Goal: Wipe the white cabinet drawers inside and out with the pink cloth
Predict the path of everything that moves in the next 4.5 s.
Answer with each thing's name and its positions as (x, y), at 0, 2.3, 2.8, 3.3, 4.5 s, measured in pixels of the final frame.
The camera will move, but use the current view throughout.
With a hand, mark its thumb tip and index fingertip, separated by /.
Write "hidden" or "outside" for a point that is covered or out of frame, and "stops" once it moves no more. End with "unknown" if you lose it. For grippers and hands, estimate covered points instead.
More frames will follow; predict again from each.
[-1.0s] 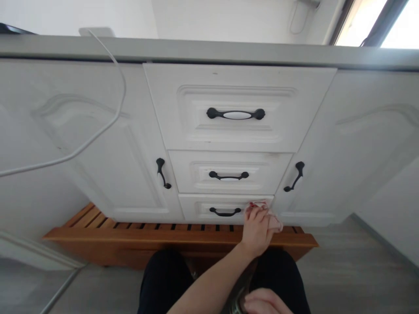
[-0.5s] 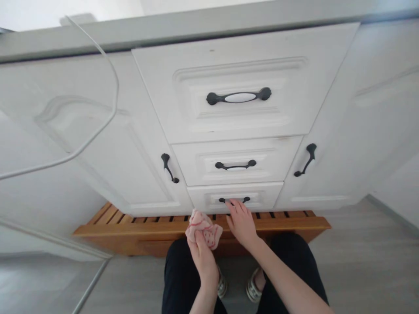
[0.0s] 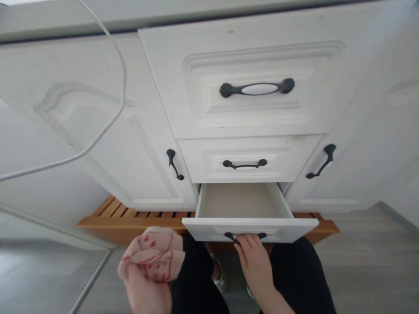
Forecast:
white drawer with black handle: (247, 225) (249, 260) (248, 258) hidden (248, 260)
right hand: (240, 247)/(235, 243) (249, 300)/(238, 285) (234, 299)/(237, 287) unknown

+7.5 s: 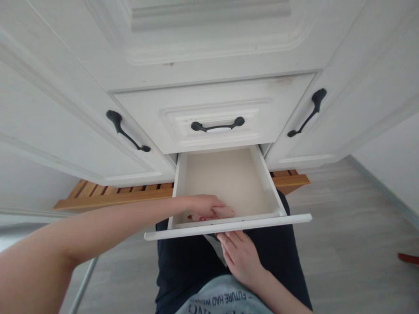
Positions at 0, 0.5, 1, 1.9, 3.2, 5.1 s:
pink cloth: (213, 214) (222, 156) (238, 157) (248, 205) (176, 212) (303, 206)
left hand: (217, 220)/(219, 220) (225, 154)/(224, 152) (249, 158)/(249, 154) (245, 215)/(258, 210) (188, 216)/(191, 212) (316, 235)/(334, 222)

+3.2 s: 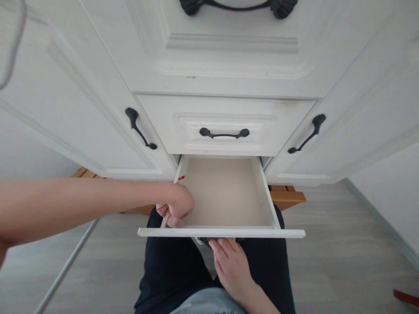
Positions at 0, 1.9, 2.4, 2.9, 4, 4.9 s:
pink cloth: (170, 212) (295, 221) (205, 229) (156, 249) (178, 165) (200, 163)
white drawer with black handle: (221, 218) (217, 216) (226, 215) (222, 215) (220, 170) (220, 170)
left hand: (181, 217)/(185, 214) (306, 252)/(324, 241) (206, 256)/(217, 255) (156, 253)/(152, 243) (188, 167)/(176, 164) (222, 166)/(209, 158)
right hand: (217, 250)/(208, 241) (213, 257)/(210, 242) (213, 251)/(208, 234) (224, 247)/(222, 237) (229, 198)/(227, 190) (233, 242)/(229, 238)

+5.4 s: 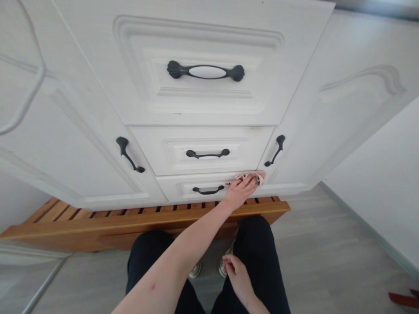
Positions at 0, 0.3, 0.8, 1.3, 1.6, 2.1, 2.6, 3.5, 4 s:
pink cloth: (249, 179) (231, 193) (184, 202) (171, 185) (199, 182) (220, 186) (169, 191) hidden hidden
left hand: (247, 192)/(258, 186) (234, 204)/(239, 199) (185, 213)/(194, 206) (190, 186)/(177, 178) (215, 191)/(215, 181) (224, 198)/(232, 192) (177, 194)/(169, 189) unknown
right hand: (226, 265)/(222, 262) (226, 267)/(222, 264) (223, 270)/(219, 269) (221, 272)/(217, 272) stops

